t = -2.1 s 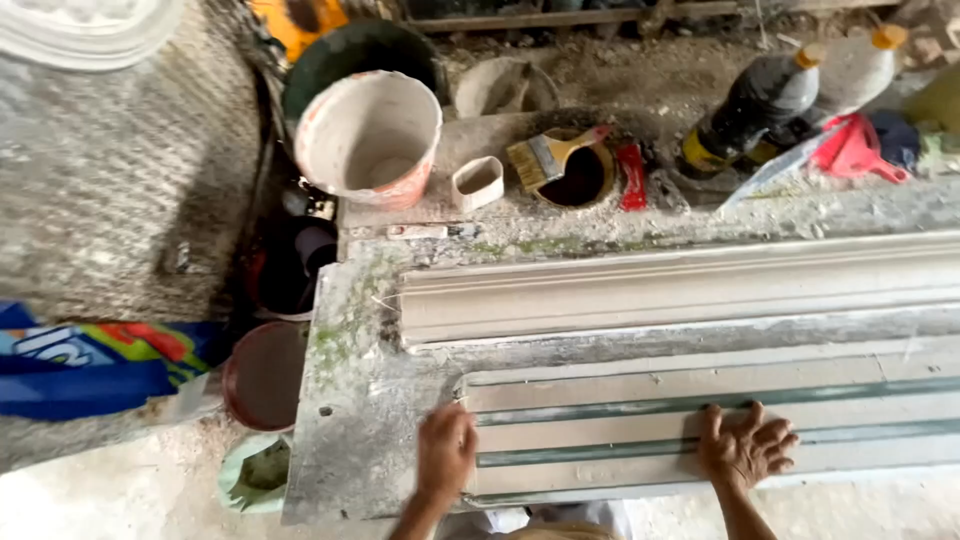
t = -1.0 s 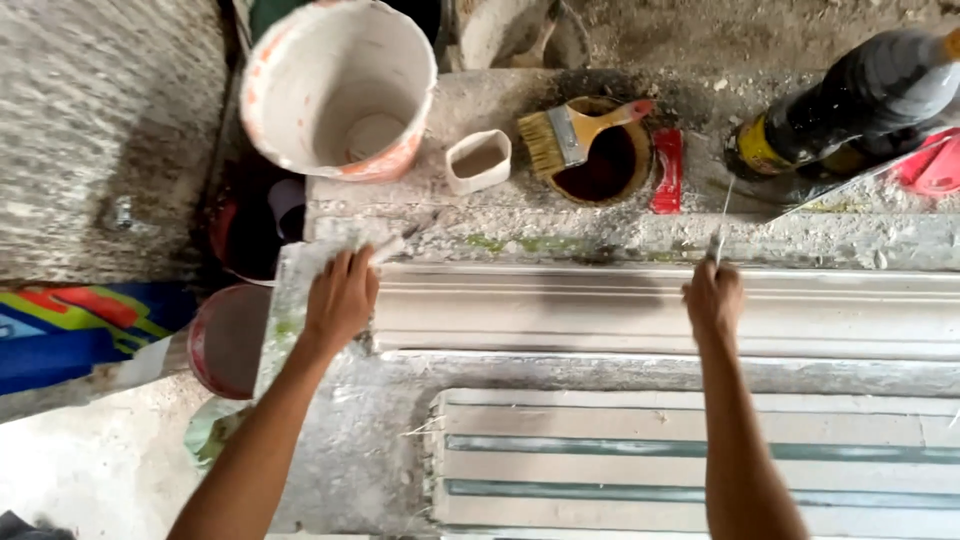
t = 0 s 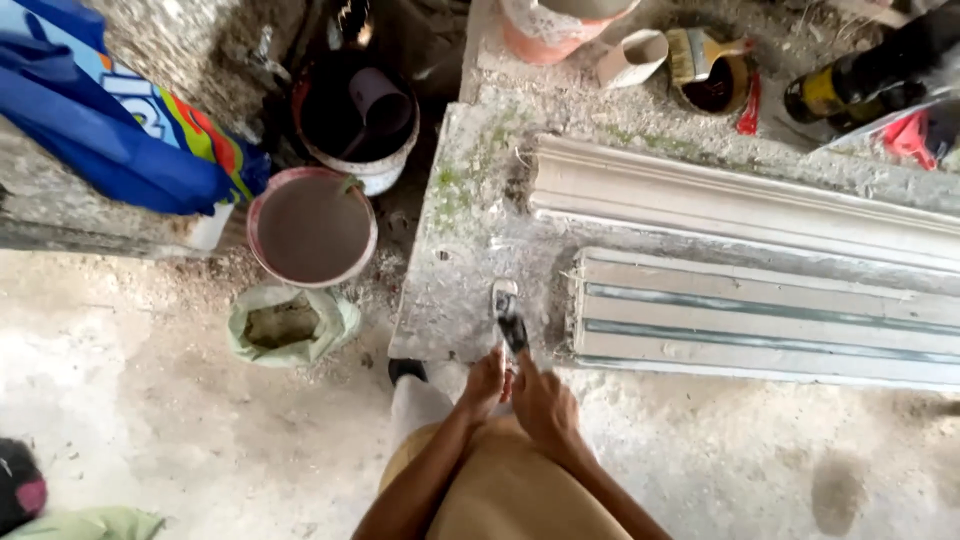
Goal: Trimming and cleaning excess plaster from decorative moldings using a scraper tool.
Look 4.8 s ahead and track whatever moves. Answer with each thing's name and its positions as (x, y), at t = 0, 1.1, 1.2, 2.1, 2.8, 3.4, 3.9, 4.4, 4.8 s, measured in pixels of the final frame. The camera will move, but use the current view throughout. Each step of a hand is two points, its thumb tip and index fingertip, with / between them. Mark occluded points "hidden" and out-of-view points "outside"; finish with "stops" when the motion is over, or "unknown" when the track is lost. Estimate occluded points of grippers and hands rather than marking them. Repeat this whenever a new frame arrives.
putty knife with white plaster-coated handle: (504, 345) (505, 338) (507, 342) (503, 340) (492, 334) (466, 295) (466, 301) (464, 293) (466, 302)
dark metal scraper: (518, 345) (503, 326) (508, 320) (512, 323) (499, 311) (517, 339) (521, 331) (514, 319) (511, 332)
left hand: (498, 347)/(511, 375) (500, 353)/(513, 379) (501, 355)/(515, 382) (499, 354)/(508, 396) (488, 347)/(502, 380) (456, 287)/(431, 279) stops
right hand: (525, 373)/(525, 354) (506, 349)/(504, 346) (511, 338)/(513, 336) (508, 346)/(510, 331) (500, 336)/(502, 327) (525, 362)/(516, 348) (532, 351)/(524, 335) (525, 351)/(518, 334) (522, 362)/(515, 344)

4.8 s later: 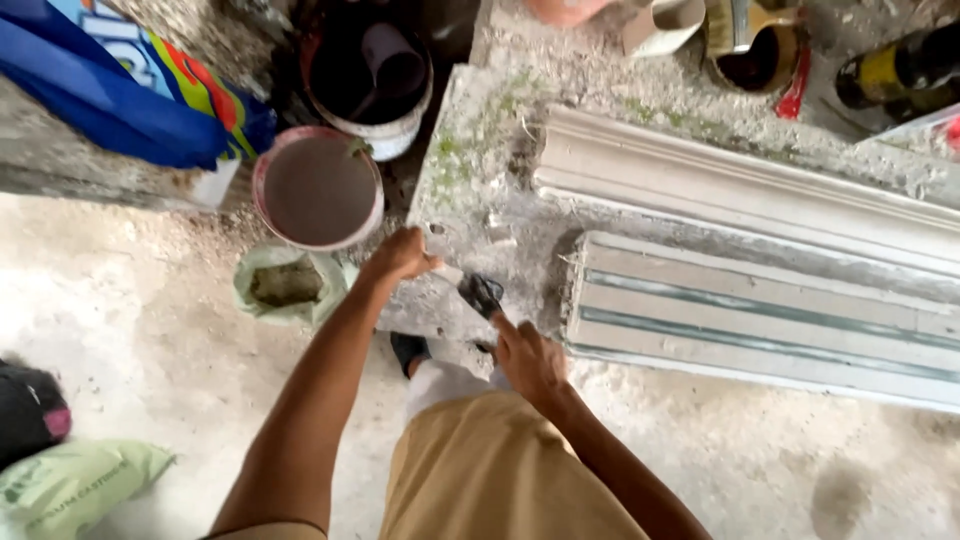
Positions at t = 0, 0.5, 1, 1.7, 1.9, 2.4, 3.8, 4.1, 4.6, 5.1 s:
putty knife with white plaster-coated handle: (450, 274) (462, 296) (510, 294) (501, 301) (495, 313) (500, 307) (487, 310) stops
dark metal scraper: (494, 312) (512, 309) (508, 340) (500, 360) (502, 327) (501, 371) (498, 375) (492, 378) (505, 341) (498, 374)
left hand: (440, 260)/(416, 246) (447, 297)/(424, 297) (496, 325)/(503, 341) (493, 344)/(492, 351) (493, 344)/(497, 357) (497, 356)/(493, 359) (471, 338)/(478, 362) (470, 337)/(483, 358) (480, 341)/(492, 356) (474, 336)/(498, 355)
right hand: (507, 340)/(500, 323) (510, 329)/(521, 310) (508, 372)/(514, 343) (501, 384)/(506, 359) (502, 356)/(507, 332) (499, 373)/(505, 347) (499, 398)/(503, 369) (499, 389)/(501, 363) (507, 364)/(505, 344) (508, 390)/(506, 368)

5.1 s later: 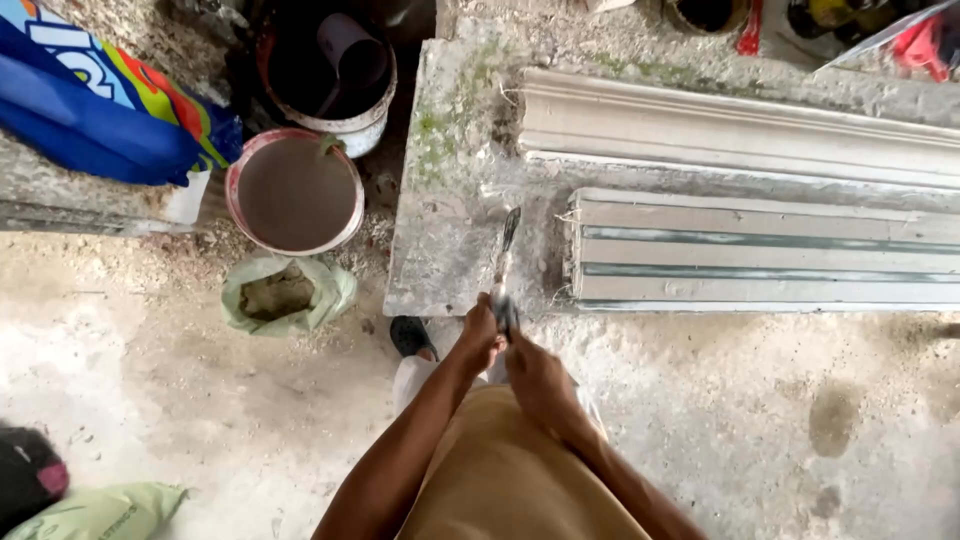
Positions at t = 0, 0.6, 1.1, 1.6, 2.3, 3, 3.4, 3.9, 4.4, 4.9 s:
dark metal scraper: (509, 326) (524, 312) (525, 290) (521, 283) (513, 316) (512, 292) (518, 278) (512, 313) (512, 291) (512, 295)
left hand: (483, 295)/(507, 312) (513, 296)/(522, 315) (506, 297)/(520, 312) (491, 295)/(511, 310) (484, 289)/(507, 307) (483, 289)/(504, 307) (490, 292)/(503, 318) (488, 297)/(503, 314) (482, 300)/(507, 319) (474, 284)/(501, 313)
right hand: (519, 341)/(517, 320) (527, 344)/(525, 318) (522, 316)/(523, 293) (525, 308)/(523, 284) (521, 307)/(517, 301) (510, 312)/(511, 294) (524, 311)/(522, 293) (519, 332)/(513, 319) (516, 316)/(513, 303) (514, 313)/(515, 297)

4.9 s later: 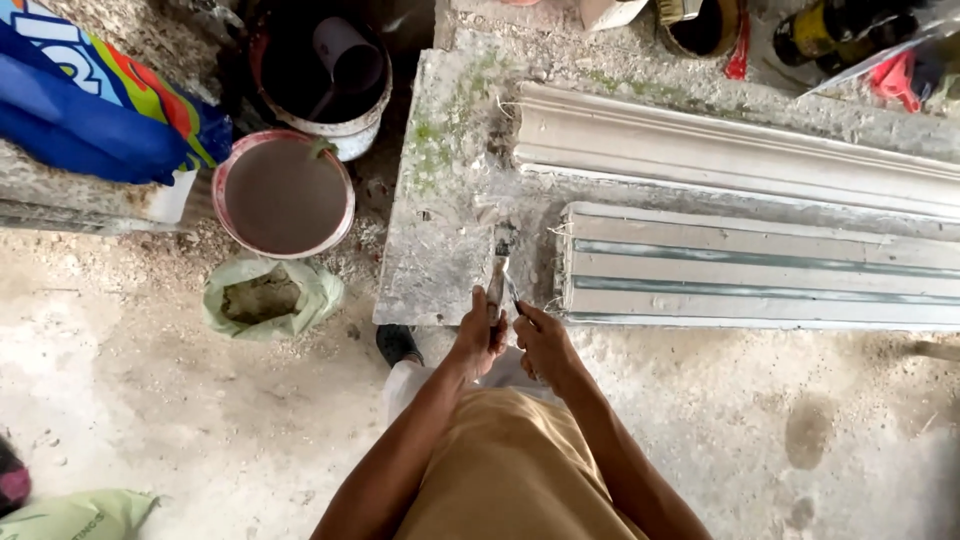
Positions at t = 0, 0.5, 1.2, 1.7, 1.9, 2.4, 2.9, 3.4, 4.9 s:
dark metal scraper: (516, 300) (515, 308) (513, 322) (512, 288) (510, 316) (513, 308) (513, 280) (514, 306) (508, 307)
right hand: (519, 319)/(519, 302) (516, 326)/(507, 310) (517, 332)/(513, 330) (514, 312)/(512, 298) (516, 335)/(512, 320) (518, 329)/(514, 311) (515, 299)/(510, 279) (515, 324)/(514, 305) (516, 322)/(515, 301)

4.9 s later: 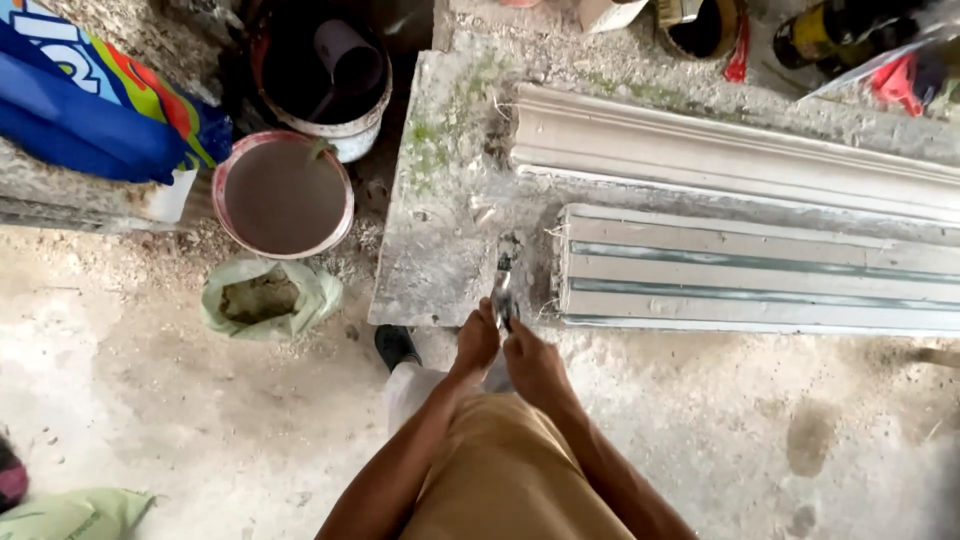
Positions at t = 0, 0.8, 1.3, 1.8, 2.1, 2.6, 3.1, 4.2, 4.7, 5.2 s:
putty knife with white plaster-coated handle: (501, 285) (509, 304) (509, 325) (507, 295) (513, 297) (509, 301) (515, 293) (501, 300) (501, 289) (483, 290)
dark metal scraper: (509, 316) (529, 279) (523, 333) (523, 251) (527, 275) (519, 303) (530, 262) (525, 289) (528, 265) (544, 291)
left hand: (483, 297)/(495, 325) (508, 328)/(506, 348) (513, 325)/(506, 339) (506, 314)/(502, 352) (516, 317)/(509, 353) (508, 316)/(504, 357) (516, 312)/(508, 353) (503, 314)/(497, 348) (500, 327)/(490, 359) (471, 309)/(459, 326)
right hand: (517, 332)/(516, 310) (530, 302)/(528, 285) (525, 303)/(521, 297) (527, 290)/(528, 291) (518, 298)/(519, 278) (519, 327)/(517, 306) (527, 281)/(529, 265) (530, 302)/(527, 301) (523, 289)/(523, 271) (548, 314)/(551, 288)

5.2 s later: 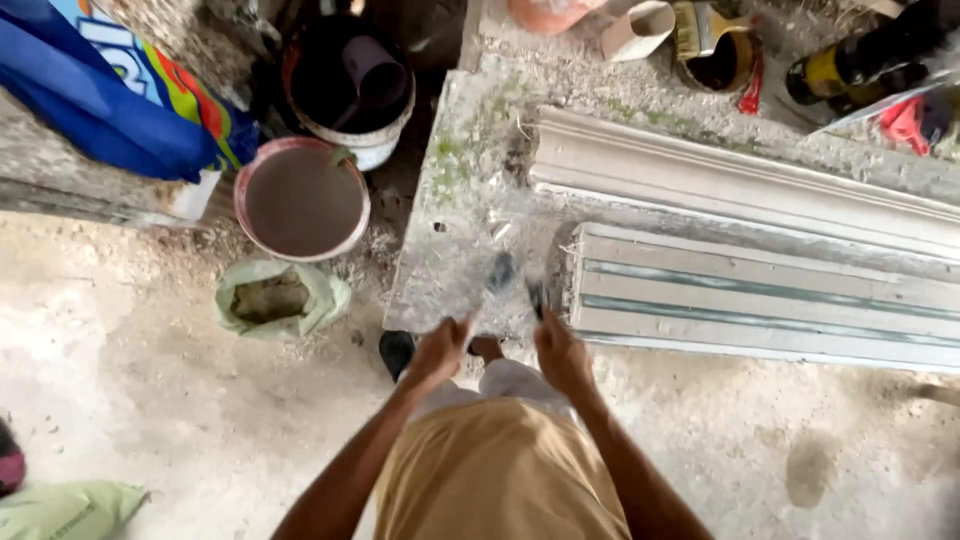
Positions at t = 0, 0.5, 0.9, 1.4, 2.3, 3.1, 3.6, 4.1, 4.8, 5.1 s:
putty knife with white plaster-coated handle: (480, 305) (472, 265) (467, 270) (451, 251) (453, 252) (458, 241) (471, 240) (501, 261) (507, 289) (515, 289)
dark metal scraper: (538, 307) (534, 304) (530, 211) (504, 297) (486, 285) (502, 290) (516, 270) (536, 256) (536, 284) (526, 286)
left hand: (469, 322)/(456, 338) (454, 289)/(447, 311) (455, 285)/(454, 304) (447, 228)/(414, 208) (444, 226)/(421, 206) (452, 225)/(424, 188) (443, 237)/(427, 232) (491, 221)/(493, 232) (510, 291)/(524, 312) (516, 298)/(517, 320)
right hand: (542, 329)/(546, 305) (535, 331)/(540, 303) (533, 227)/(535, 210) (508, 323)/(508, 299) (492, 320)/(492, 289) (501, 313)/(504, 296) (517, 286)/(518, 274) (521, 279)/(530, 265) (539, 304)/(541, 282) (524, 303)/(523, 283)

